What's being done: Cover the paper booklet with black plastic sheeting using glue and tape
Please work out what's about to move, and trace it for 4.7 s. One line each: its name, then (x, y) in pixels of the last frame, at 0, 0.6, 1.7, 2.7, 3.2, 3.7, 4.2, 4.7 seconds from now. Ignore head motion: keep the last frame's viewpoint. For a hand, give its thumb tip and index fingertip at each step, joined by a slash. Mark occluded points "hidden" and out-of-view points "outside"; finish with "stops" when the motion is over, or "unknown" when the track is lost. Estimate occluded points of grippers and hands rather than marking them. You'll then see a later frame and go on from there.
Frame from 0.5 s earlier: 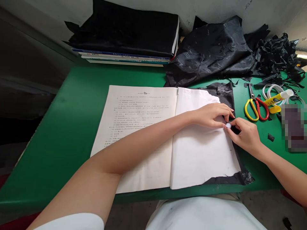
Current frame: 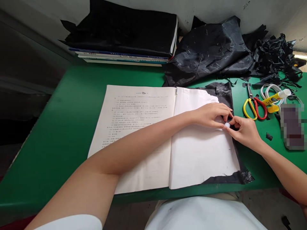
right hand: (224, 127)/(232, 129) (222, 126)/(234, 128) (225, 126)/(232, 127) (226, 127)/(234, 127) (226, 127)/(232, 127) (225, 127)/(232, 127) (224, 125)/(234, 127) (231, 129)/(233, 128)

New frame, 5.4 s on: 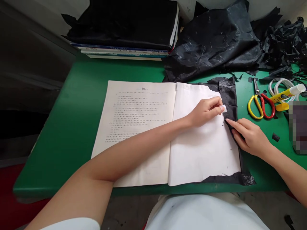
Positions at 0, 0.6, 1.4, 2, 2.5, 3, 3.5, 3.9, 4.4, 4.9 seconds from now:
small white glue cap: (224, 109) (226, 110) (227, 127) (228, 142) (232, 142) stops
left hand: (228, 107)/(217, 112) (232, 110)/(221, 112) (233, 131)/(221, 128) (230, 145)/(227, 144) (230, 146)/(230, 144) (231, 145)/(231, 144) (233, 145)/(234, 145) (232, 144)/(234, 144) (232, 143)/(232, 143) (233, 145)/(233, 144)
right hand: (233, 131)/(225, 122) (229, 132)/(224, 122) (218, 145)/(229, 125) (235, 144)/(234, 147) (237, 148)/(235, 139) (240, 147)/(236, 143) (239, 153)/(232, 140) stops

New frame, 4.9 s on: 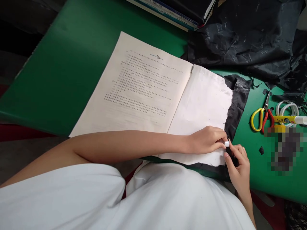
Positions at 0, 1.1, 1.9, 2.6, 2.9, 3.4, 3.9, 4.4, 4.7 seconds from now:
small white glue cap: (226, 144) (228, 128) (227, 129) (227, 129) (228, 128) (228, 130) (228, 133) (228, 133) (229, 140)
left hand: (225, 146)/(224, 146) (233, 132)/(227, 128) (232, 131)/(226, 129) (233, 131)/(226, 129) (232, 130)/(226, 129) (231, 132)/(226, 131) (231, 135)/(227, 133) (230, 135)/(226, 134) (231, 143)/(226, 141)
right hand: (226, 154)/(225, 142) (233, 149)/(231, 141) (218, 156)/(220, 142) (220, 156)/(222, 141) (217, 155)/(220, 140) (219, 156)/(224, 143) (220, 157)/(220, 145) (220, 160)/(224, 148) (220, 156)/(226, 165)

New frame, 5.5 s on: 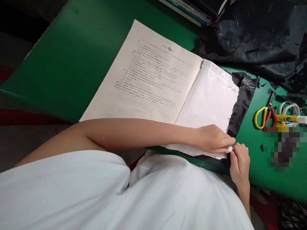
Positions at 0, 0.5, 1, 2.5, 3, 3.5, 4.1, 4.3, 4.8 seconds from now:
small white glue cap: (230, 149) (230, 150) (230, 150) (230, 149) (230, 146) (232, 142) stops
right hand: (233, 150)/(232, 159) (233, 151)/(231, 159) (232, 151)/(230, 158) (232, 150)/(230, 157) (232, 149)/(231, 157) (231, 149)/(230, 155) (235, 149)/(229, 151) (239, 149)/(232, 150) (229, 148)/(229, 151)

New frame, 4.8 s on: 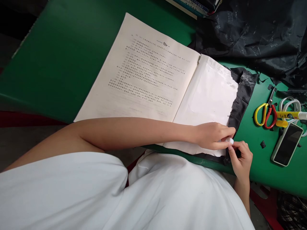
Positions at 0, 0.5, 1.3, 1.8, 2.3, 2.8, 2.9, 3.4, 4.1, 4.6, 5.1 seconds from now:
right hand: (229, 146)/(229, 149) (226, 147)/(227, 149) (227, 150)/(223, 151) (228, 147)/(226, 147) (223, 148)/(229, 151) (223, 145)/(233, 156) (223, 145)/(233, 156) (223, 145)/(232, 155) (224, 144)/(231, 152) stops

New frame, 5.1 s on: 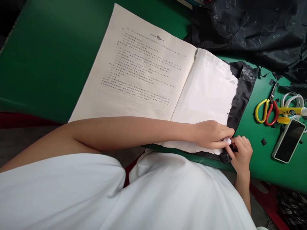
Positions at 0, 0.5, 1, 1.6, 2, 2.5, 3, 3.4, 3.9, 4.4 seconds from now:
small white glue cap: (228, 141) (227, 141) (227, 141) (230, 137) (230, 137) (230, 138) (230, 138) (230, 143) (227, 149) (228, 150)
left hand: (229, 143)/(225, 143) (228, 143)/(224, 142) (229, 143)/(224, 142) (230, 139)/(226, 139) (230, 139)/(226, 140) (230, 139)/(226, 139) (230, 140)/(226, 140) (229, 148)/(226, 145) (226, 151)/(224, 149) (225, 153)/(222, 149)
right hand: (225, 141)/(230, 148) (226, 140)/(231, 149) (226, 141)/(231, 149) (223, 142)/(229, 148) (219, 144)/(228, 149) (217, 149)/(228, 149) (219, 157)/(226, 157) (223, 154)/(226, 156) (227, 153)/(225, 155) (227, 152)/(226, 155)

